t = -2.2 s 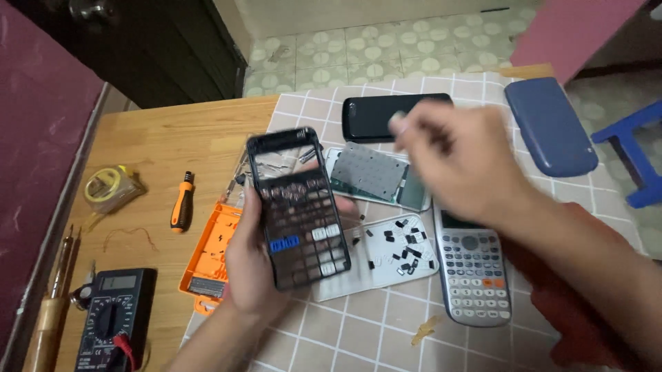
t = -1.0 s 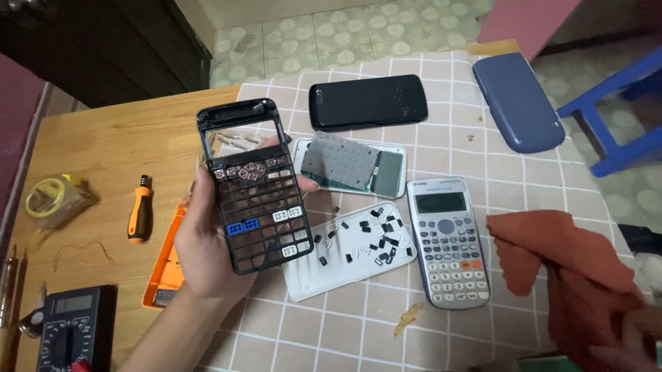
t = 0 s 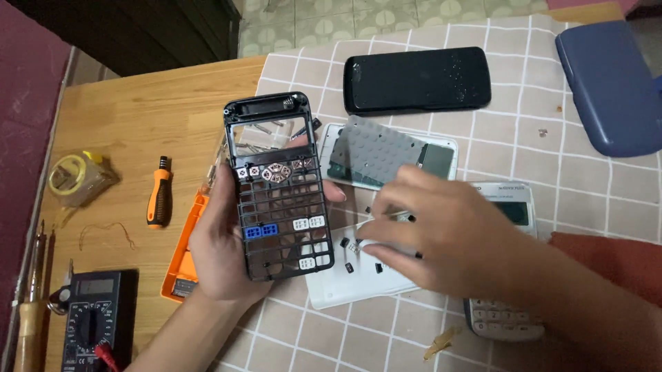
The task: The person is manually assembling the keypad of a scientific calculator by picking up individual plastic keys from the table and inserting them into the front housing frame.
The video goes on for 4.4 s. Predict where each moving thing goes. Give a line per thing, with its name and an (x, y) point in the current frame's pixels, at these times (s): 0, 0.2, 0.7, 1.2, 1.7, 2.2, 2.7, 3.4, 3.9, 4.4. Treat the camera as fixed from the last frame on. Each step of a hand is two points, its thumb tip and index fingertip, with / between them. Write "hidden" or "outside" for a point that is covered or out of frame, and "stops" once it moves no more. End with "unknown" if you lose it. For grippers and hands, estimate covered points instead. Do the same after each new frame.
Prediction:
black calculator front housing: (278, 187) (277, 191) (268, 191) (264, 184) (270, 187) (270, 189) (280, 198) (339, 189) (330, 202) (334, 203)
white minus key: hidden hidden hidden (383, 214) (397, 225) (409, 238) (450, 171) (445, 164) (434, 168) (433, 163)
left hand: (222, 165)/(306, 140) (220, 167)/(304, 142) (206, 171)/(295, 139) (203, 164)/(287, 136) (210, 164)/(296, 139) (210, 165)/(296, 142) (228, 167)/(305, 149) (290, 159)/(365, 139) (276, 176)/(355, 154) (284, 175)/(358, 156)
right hand: (368, 254)/(362, 242) (353, 257)/(357, 250) (359, 252)/(361, 240) (385, 209)/(379, 220) (395, 215)/(404, 227) (407, 221)/(391, 231) (452, 166)/(436, 167) (444, 155)/(434, 161) (436, 163)/(425, 163) (434, 154)/(423, 161)

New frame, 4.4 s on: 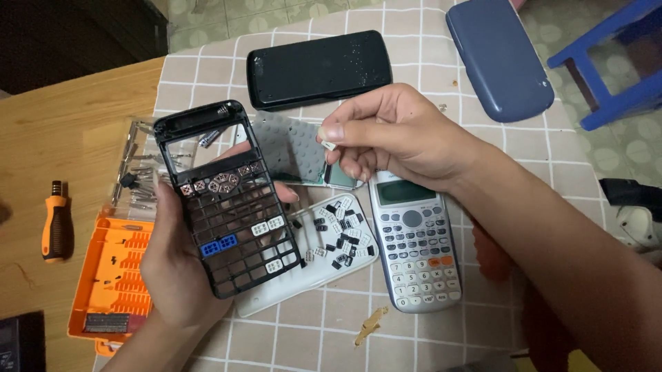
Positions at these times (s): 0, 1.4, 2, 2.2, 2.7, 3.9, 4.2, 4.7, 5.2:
black calculator front housing: (228, 199) (234, 204) (224, 202) (226, 202) (225, 201) (149, 173) (161, 173) (175, 185) (178, 185)
white minus key: (329, 145) hidden (204, 281) (203, 281) (211, 280) (164, 244) (175, 245) (180, 260) (180, 261)
white 0 key: hidden hidden hidden hidden hidden (292, 213) (316, 202) (311, 196) (303, 204)
left hand: (160, 178)/(249, 147) (163, 188)/(244, 145) (149, 188)/(231, 143) (145, 187)/(230, 143) (147, 188)/(223, 142) (57, 169)/(146, 115) (75, 169)/(162, 116) (90, 177)/(179, 126) (102, 174)/(188, 126)
right hand: (326, 136)/(320, 145) (231, 312)/(221, 285) (240, 322)/(206, 280) (240, 319)/(216, 279) (244, 316)/(223, 277) (292, 212)/(282, 218) (317, 189)/(310, 210) (318, 191)/(307, 198) (307, 196)/(304, 188)

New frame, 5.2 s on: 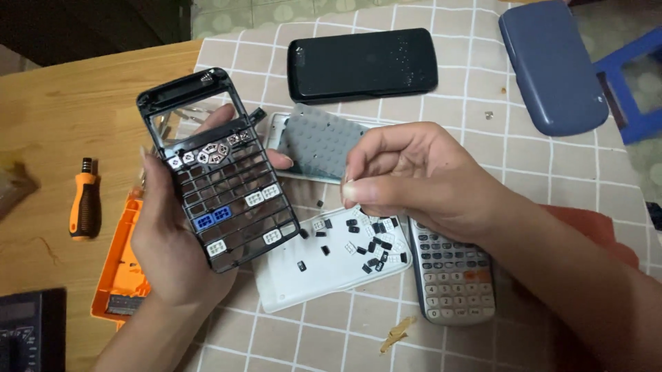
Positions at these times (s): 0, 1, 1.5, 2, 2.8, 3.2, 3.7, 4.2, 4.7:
black calculator front housing: (219, 170) (228, 174) (239, 180) (242, 179) (237, 178) (207, 164) (206, 162) (209, 166) (223, 171)
white minus key: (216, 248) (223, 251) (234, 256) (235, 254) (230, 256) (208, 242) (210, 239) (210, 241) (220, 246)
white 0 key: (346, 200) (317, 220) (302, 237) (306, 239) (305, 239) (281, 218) (280, 216) (280, 219) (289, 226)
white Ans key: hidden hidden hidden hidden hidden hidden hidden (318, 224) (355, 209)
left hand: (149, 152)/(232, 110) (154, 155)/(240, 115) (162, 159)/(251, 118) (167, 160)/(253, 119) (159, 160)/(251, 119) (126, 153)/(212, 105) (124, 151)/(211, 102) (123, 150)/(212, 106) (143, 152)/(226, 110)
right hand: (352, 193)/(348, 185) (318, 226)/(320, 217) (303, 235)/(321, 240) (305, 231)/(320, 226) (312, 242)/(308, 218) (338, 217)/(331, 215) (337, 238)/(320, 229) (324, 225)/(320, 225) (363, 204)/(338, 206)

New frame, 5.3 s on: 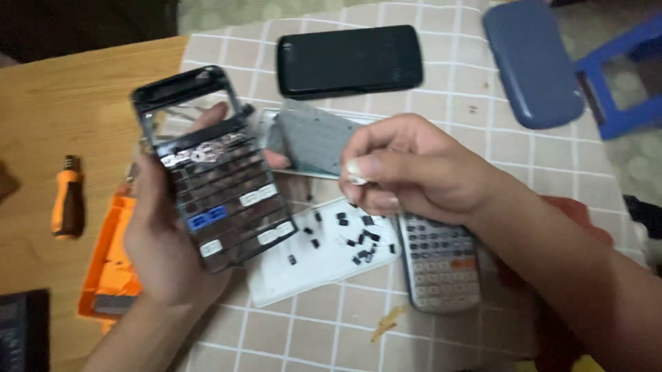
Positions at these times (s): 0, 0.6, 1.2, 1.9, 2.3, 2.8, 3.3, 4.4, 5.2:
black calculator front housing: (215, 169) (219, 173) (231, 179) (235, 182) (228, 185) (230, 183) (232, 183) (255, 194) (257, 198)
white minus key: (211, 248) (216, 251) (225, 255) (220, 260) (220, 265) (223, 261) (224, 261) (237, 272) (232, 275)
white 0 key: (284, 228) (286, 234) (291, 238) (297, 244) (292, 248) (289, 246) (295, 246) (311, 264) (308, 272)
white Ans key: (358, 179) (333, 166) (280, 234) hidden hidden hidden hidden (250, 286) (253, 286)
left hand: (146, 152)/(227, 108) (157, 151)/(234, 113) (156, 159)/(237, 116) (163, 165)/(243, 128) (165, 162)/(247, 120) (175, 163)/(249, 123) (172, 163)/(252, 123) (181, 168)/(262, 136) (182, 167)/(266, 140)
right hand: (357, 173)/(353, 184) (344, 168)/(336, 165) (282, 238)/(290, 229) (353, 115)/(351, 120) (432, 29)/(440, 36) (421, 41)/(426, 46) (376, 84)/(379, 86) (257, 296)/(259, 291) (324, 274)/(293, 241)

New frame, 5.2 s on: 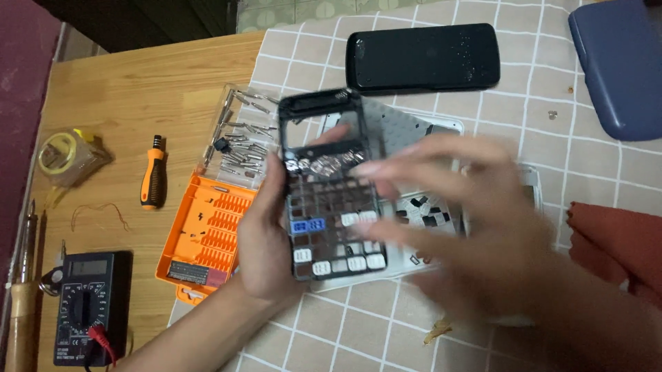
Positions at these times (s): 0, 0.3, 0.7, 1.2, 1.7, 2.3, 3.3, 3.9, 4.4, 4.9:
black calculator front housing: (331, 185) (253, 136) (260, 137) (266, 144) (284, 156) (295, 160) (311, 168) (311, 169) (333, 181) (333, 182)
white minus key: (303, 255) (249, 212) (257, 213) (259, 217) (274, 227) (285, 232) (293, 240) (293, 240) (310, 251) (310, 251)
white 0 key: (375, 261) (320, 194) (326, 196) (328, 203) (342, 217) (352, 223) (362, 236) (362, 237) (378, 255) hidden
white Ans key: (322, 268) (271, 218) (279, 219) (281, 223) (294, 234) (305, 240) (313, 249) (313, 250) (328, 263) (329, 262)
white 9 key: hidden hidden hidden (411, 223) (428, 202) (388, 185) (421, 180) (397, 198) (338, 215) (342, 219)
left hand: (269, 150)/(345, 129) (184, 122)/(265, 78) (194, 121)/(269, 80) (198, 123)/(275, 84) (220, 131)/(294, 99) (236, 135)/(309, 104) (252, 138)/(325, 111) (253, 139)/(324, 110) (276, 148)/(344, 125) (277, 149)/(345, 125)
right hand: (403, 263)/(368, 229) (381, 222)/(390, 213) (398, 248)/(395, 239) (410, 219)/(402, 224) (434, 196)/(420, 209) (393, 191)/(401, 182) (423, 162)/(407, 191) (401, 188)/(399, 188) (328, 229)/(346, 214) (339, 255)/(354, 217)

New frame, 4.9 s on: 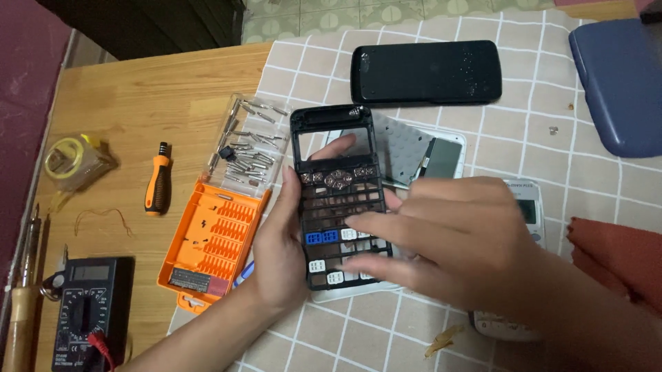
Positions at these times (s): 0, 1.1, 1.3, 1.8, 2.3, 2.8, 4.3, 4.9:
black calculator front housing: (340, 197) (335, 195) (335, 194) (250, 142) (208, 123) (238, 133) (316, 179) (320, 182)
white minus key: (317, 267) (313, 265) (313, 264) (245, 217) (213, 196) (240, 204) (301, 253) (308, 257)
white 0 key: hidden hidden hidden (315, 199) (280, 169) (305, 184) (369, 249) (373, 253)
white Ans key: (335, 278) (332, 276) (331, 275) (269, 221) (237, 198) (261, 208) (320, 262) (327, 266)
white 9 key: (349, 235) (341, 233) (341, 232) (266, 177) (228, 154) (257, 165) (327, 218) (332, 221)
left hand: (286, 164)/(353, 141) (278, 163)/(347, 140) (277, 162)/(346, 139) (181, 126)/(261, 83) (140, 114)/(215, 69) (173, 119)/(250, 82) (261, 153)/(336, 126) (273, 156)/(341, 127)
right hand: (346, 271)/(362, 234) (347, 321)/(345, 241) (348, 321)/(348, 241) (410, 172)/(417, 165) (416, 221)/(413, 211) (411, 221)/(409, 222) (437, 193)/(430, 216) (433, 184)/(414, 194)

